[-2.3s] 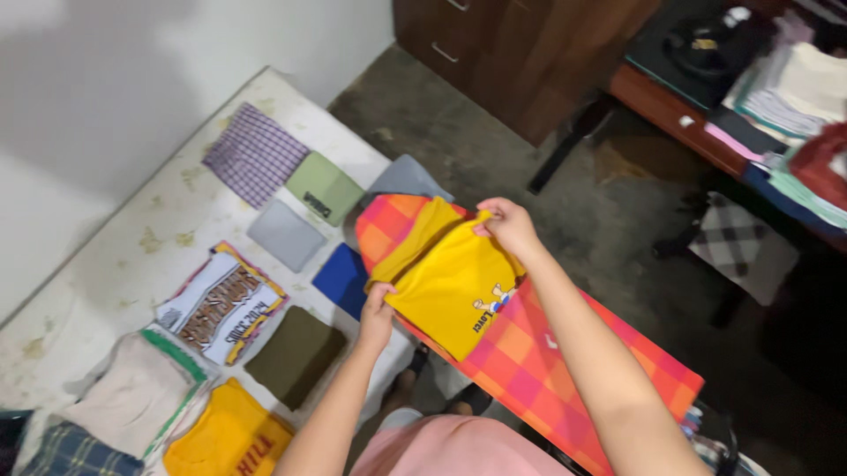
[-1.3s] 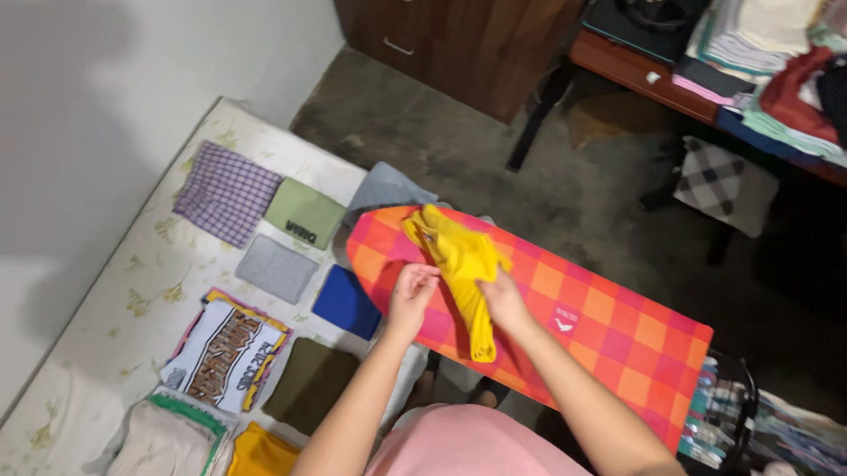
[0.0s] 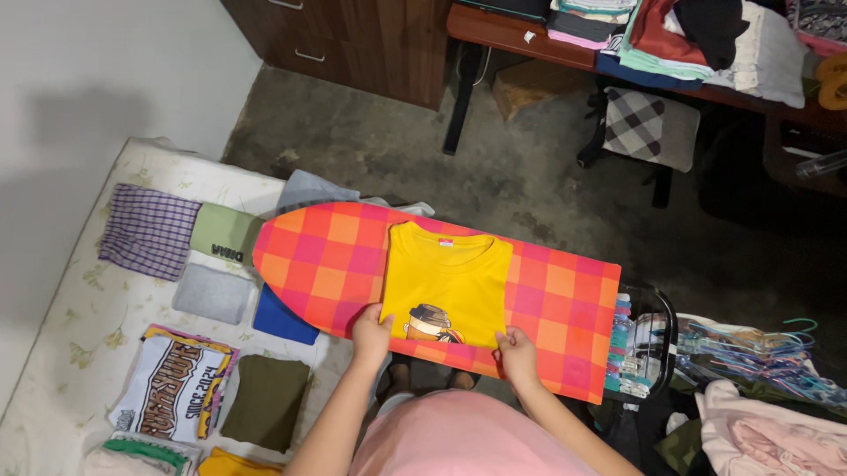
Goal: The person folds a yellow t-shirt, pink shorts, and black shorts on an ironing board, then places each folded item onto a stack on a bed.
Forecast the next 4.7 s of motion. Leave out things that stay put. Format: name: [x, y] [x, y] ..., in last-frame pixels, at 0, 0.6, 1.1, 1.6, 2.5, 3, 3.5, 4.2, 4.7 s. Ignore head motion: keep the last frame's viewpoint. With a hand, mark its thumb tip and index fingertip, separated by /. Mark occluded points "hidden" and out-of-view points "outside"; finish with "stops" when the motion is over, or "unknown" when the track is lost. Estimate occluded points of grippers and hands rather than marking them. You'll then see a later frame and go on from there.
left hand: [392, 316]/[387, 308] [392, 298]/[388, 285] [398, 238]/[393, 235] [403, 289]/[390, 281] [393, 274]/[378, 262] [428, 290]/[416, 256] [422, 247]/[419, 229] [386, 240]/[382, 231] [402, 234]/[386, 222]
right hand: [501, 335]/[497, 336] [501, 327]/[503, 324] [506, 245]/[507, 245] [502, 291]/[510, 289] [515, 257]/[517, 251] [499, 248]/[504, 243] [480, 253]/[479, 243] [498, 266]/[503, 254] [507, 267]/[514, 262]

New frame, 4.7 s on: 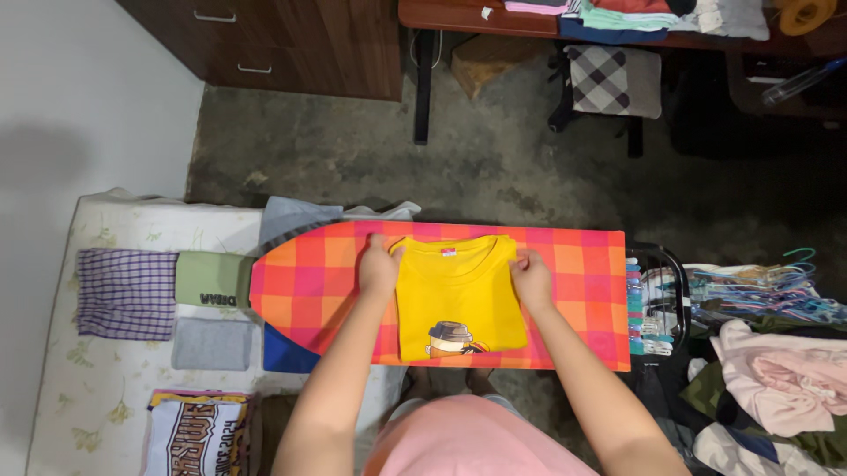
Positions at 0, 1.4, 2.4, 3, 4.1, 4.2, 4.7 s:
yellow t-shirt with cartoon print: [458, 299] [462, 297] [366, 425] outside [210, 416] [211, 418] [185, 431]
left hand: [401, 248]/[381, 238] [404, 313]/[390, 299] [331, 475]/[325, 469] outside [227, 455]/[226, 458] [229, 458]/[224, 462] [241, 420]/[198, 428]
right hand: [514, 262]/[519, 256] [521, 311]/[532, 287] [377, 374]/[363, 370] [336, 475]/outside [228, 368]/[222, 360] [231, 366]/[219, 359] [231, 425]/[198, 422]

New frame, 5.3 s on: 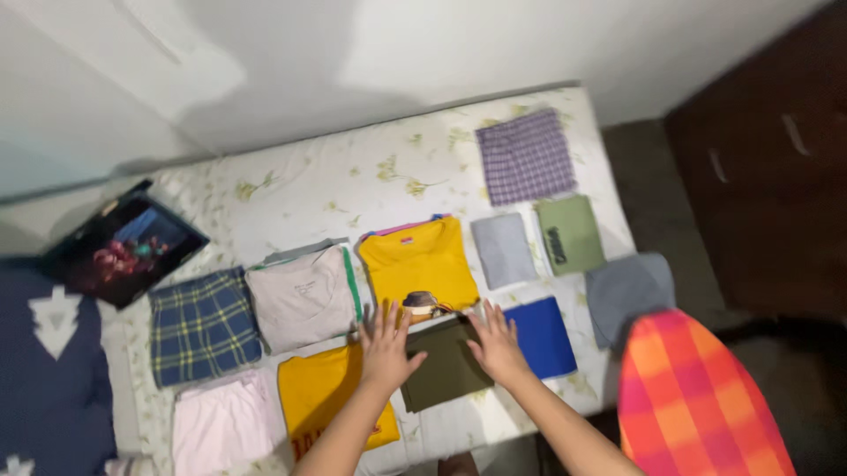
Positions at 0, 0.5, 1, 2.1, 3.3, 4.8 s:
left hand: [423, 358]/[407, 309] outside outside outside outside outside
right hand: [470, 344]/[472, 313] outside outside outside outside outside

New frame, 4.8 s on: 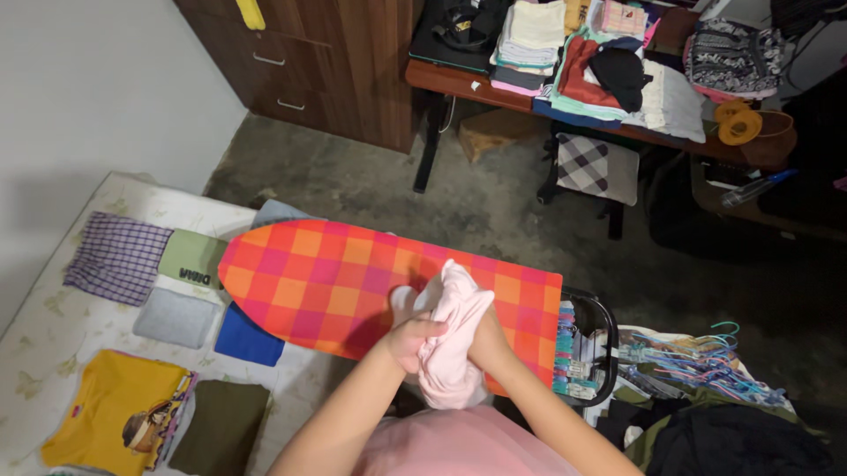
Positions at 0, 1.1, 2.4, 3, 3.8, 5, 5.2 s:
pink drawstring shorts: [447, 333] [445, 320] [436, 320] [453, 325] [447, 337] [454, 314] [447, 313]
left hand: [446, 324]/[472, 311] [460, 282]/[472, 286] [361, 277]/[390, 273] [391, 327]/[427, 312] [399, 342]/[428, 305] [419, 290]/[440, 279] [399, 276]/[404, 271]
right hand: [456, 325]/[460, 293] [473, 320]/[475, 309] [539, 314]/[531, 317] [507, 294]/[496, 286] [449, 328]/[444, 321] [468, 321]/[469, 307] [493, 294]/[481, 292]

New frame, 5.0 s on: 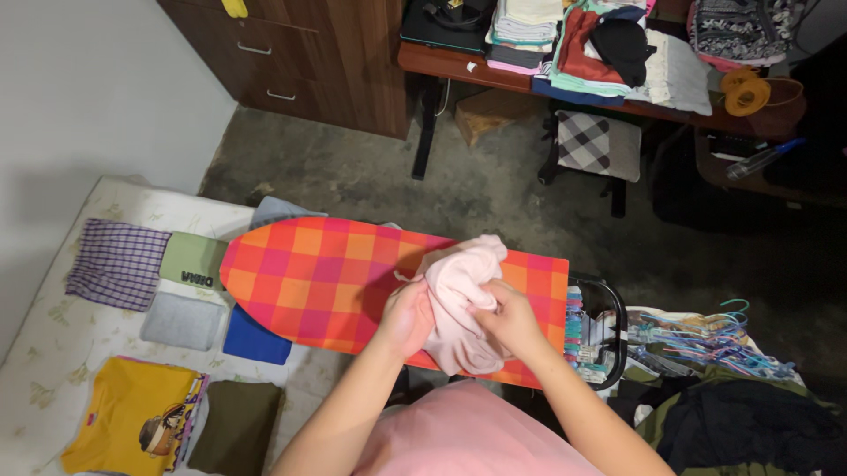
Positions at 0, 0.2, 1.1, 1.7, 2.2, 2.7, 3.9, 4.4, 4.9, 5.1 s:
pink drawstring shorts: [462, 304] [455, 302] [464, 310] [435, 301] [440, 289] [442, 298] [438, 293] [441, 301] [441, 286] [439, 281]
left hand: [425, 281]/[445, 267] [403, 266]/[408, 261] [450, 277]/[460, 269] [395, 304]/[390, 302] [411, 304]/[418, 303] [399, 271]/[409, 266] [396, 309]/[410, 259] [324, 261]/[321, 251] [471, 350]/[466, 316] [481, 333]/[474, 310]
right hand: [476, 309]/[476, 294] [499, 280]/[487, 278] [470, 320]/[457, 293] [479, 285]/[481, 265] [472, 315]/[471, 314] [497, 308]/[491, 293] [458, 338]/[450, 310] [485, 282]/[487, 262] [490, 337]/[501, 321] [496, 322]/[498, 317]

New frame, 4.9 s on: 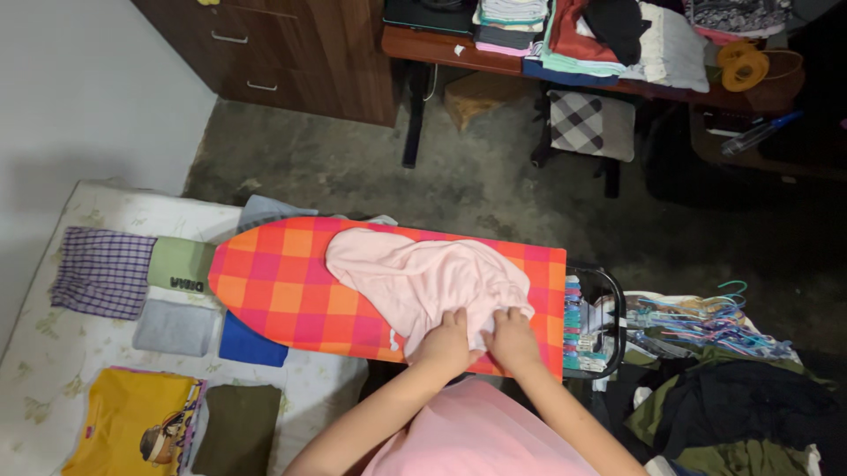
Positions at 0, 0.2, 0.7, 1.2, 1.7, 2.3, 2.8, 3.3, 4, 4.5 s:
pink drawstring shorts: [434, 284] [432, 279] [494, 284] [453, 301] [455, 274] [475, 224] [523, 181] [472, 232] [494, 212] [505, 207]
left hand: [467, 349]/[460, 314] [476, 331]/[469, 307] [472, 357]/[480, 359] [401, 331]/[403, 320] [415, 278]/[421, 259] [404, 216]/[407, 208] [432, 186]/[425, 178] [398, 239]/[406, 219] [385, 208]/[386, 197] [376, 143]/[379, 133]
right hand: [485, 333]/[497, 317] [491, 318]/[493, 312] [587, 238]/[585, 224] [545, 315]/[536, 292] [491, 292]/[489, 245] [553, 261]/[535, 244] [595, 196]/[595, 183] [541, 258]/[539, 232] [590, 221]/[591, 214] [676, 179]/[680, 162]

